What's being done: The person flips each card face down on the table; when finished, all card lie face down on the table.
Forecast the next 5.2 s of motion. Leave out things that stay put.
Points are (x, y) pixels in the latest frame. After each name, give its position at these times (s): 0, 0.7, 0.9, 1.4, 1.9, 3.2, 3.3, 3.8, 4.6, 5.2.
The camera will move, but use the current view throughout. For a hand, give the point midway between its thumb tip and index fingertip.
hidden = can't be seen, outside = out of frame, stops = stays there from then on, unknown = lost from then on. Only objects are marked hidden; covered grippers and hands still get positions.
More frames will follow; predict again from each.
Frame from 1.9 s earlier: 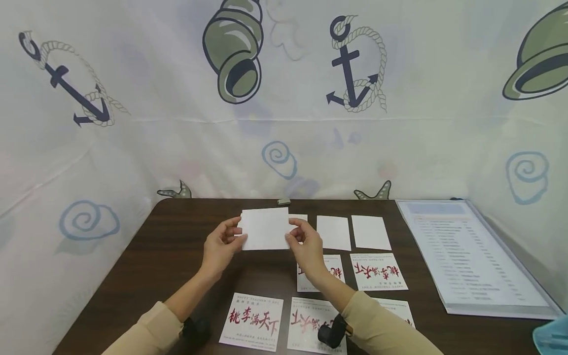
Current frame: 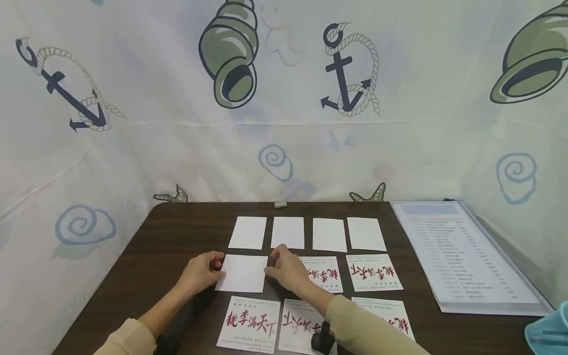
white card with red calligraphy: (319, 274) (319, 274) (318, 274) (319, 274) (319, 274) (309, 236) (307, 232) (303, 235) (304, 242) (301, 273)
left hand: (218, 264) (284, 262) (288, 263) (291, 268) (291, 267) (289, 230) (290, 228) (292, 221) (276, 241) (274, 269)
right hand: (263, 262) (324, 258) (326, 261) (327, 264) (328, 263) (295, 252) (295, 250) (307, 238) (317, 247) (316, 276)

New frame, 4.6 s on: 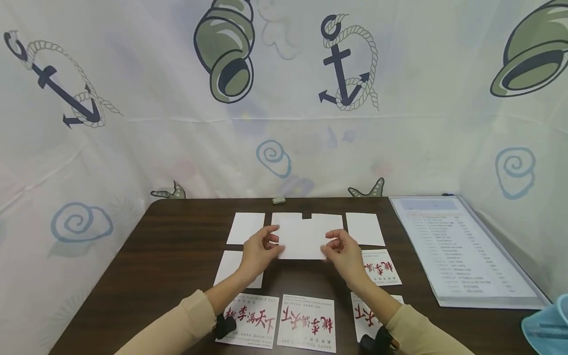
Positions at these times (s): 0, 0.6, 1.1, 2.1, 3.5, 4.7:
white card with red calligraphy: (303, 239) (300, 270) stops
white card with red calligraphy: (375, 267) (375, 267) (375, 267) (375, 267) (375, 268) (355, 252)
left hand: (274, 237) (272, 266) (272, 267) (335, 258) (344, 260) (325, 239)
right hand: (316, 243) (314, 272) (314, 273) (378, 255) (380, 255) (366, 240)

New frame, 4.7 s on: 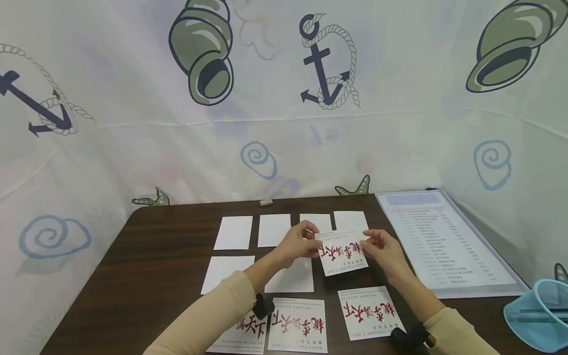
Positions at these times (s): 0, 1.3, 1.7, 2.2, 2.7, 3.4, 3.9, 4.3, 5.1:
white card with red calligraphy: (342, 251) (339, 234) (345, 252) (349, 261) (350, 265) stops
left hand: (312, 239) (309, 235) (316, 246) (320, 253) (320, 258) (321, 266) (312, 258) (256, 277) (217, 310)
right hand: (353, 238) (354, 235) (357, 247) (360, 252) (359, 255) (360, 256) (349, 253) (292, 278) (254, 310)

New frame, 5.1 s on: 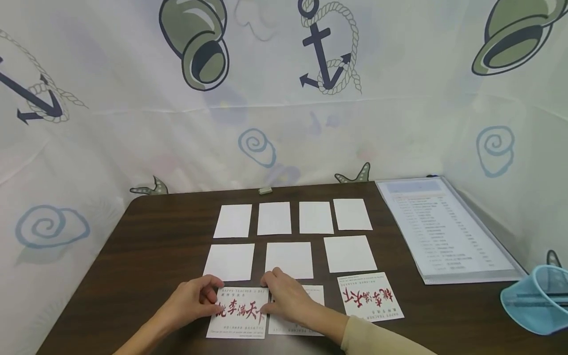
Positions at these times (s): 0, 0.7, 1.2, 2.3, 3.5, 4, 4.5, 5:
white card with red calligraphy: (239, 313) (239, 318) (239, 296) (261, 281) (263, 258) (258, 245) (246, 245) (235, 277)
left hand: (217, 299) (215, 298) (221, 270) (237, 264) (239, 249) (239, 243) (215, 243) (205, 269)
right hand: (254, 298) (254, 297) (258, 275) (274, 251) (248, 275) (249, 268) (264, 249) (253, 277)

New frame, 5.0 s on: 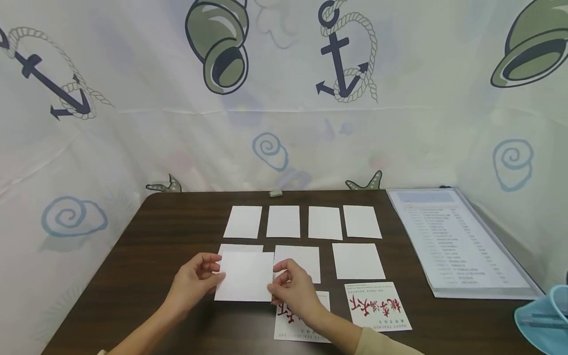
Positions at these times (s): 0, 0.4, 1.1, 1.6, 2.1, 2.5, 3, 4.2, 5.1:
white card with red calligraphy: (245, 276) (232, 303) (229, 318) (230, 312) stops
white card with red calligraphy: (299, 319) (299, 319) (299, 319) (299, 319) (299, 319) (305, 311) (306, 311) (301, 263) (291, 254)
left hand: (216, 266) (203, 292) (200, 307) (222, 291) (272, 297) (274, 299) (274, 298) (274, 258) (261, 250)
right hand: (263, 277) (250, 305) (248, 317) (287, 282) (315, 296) (316, 299) (316, 296) (281, 284) (308, 252)

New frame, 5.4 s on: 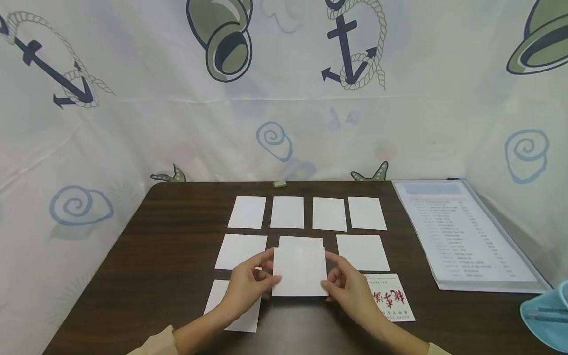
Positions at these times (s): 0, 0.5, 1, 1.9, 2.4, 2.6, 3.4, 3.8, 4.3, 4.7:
white card with red calligraphy: (300, 271) (302, 302) stops
white card with red calligraphy: (386, 297) (386, 297) (386, 297) (386, 297) (384, 296) (384, 296) (384, 298) (383, 300) (385, 299) (370, 285)
left hand: (270, 263) (271, 294) (271, 295) (342, 286) (347, 286) (347, 287) (348, 287) (348, 289) (347, 281) (339, 264)
right hand: (315, 267) (316, 297) (319, 300) (385, 276) (386, 281) (386, 282) (388, 281) (388, 279) (390, 271) (377, 259)

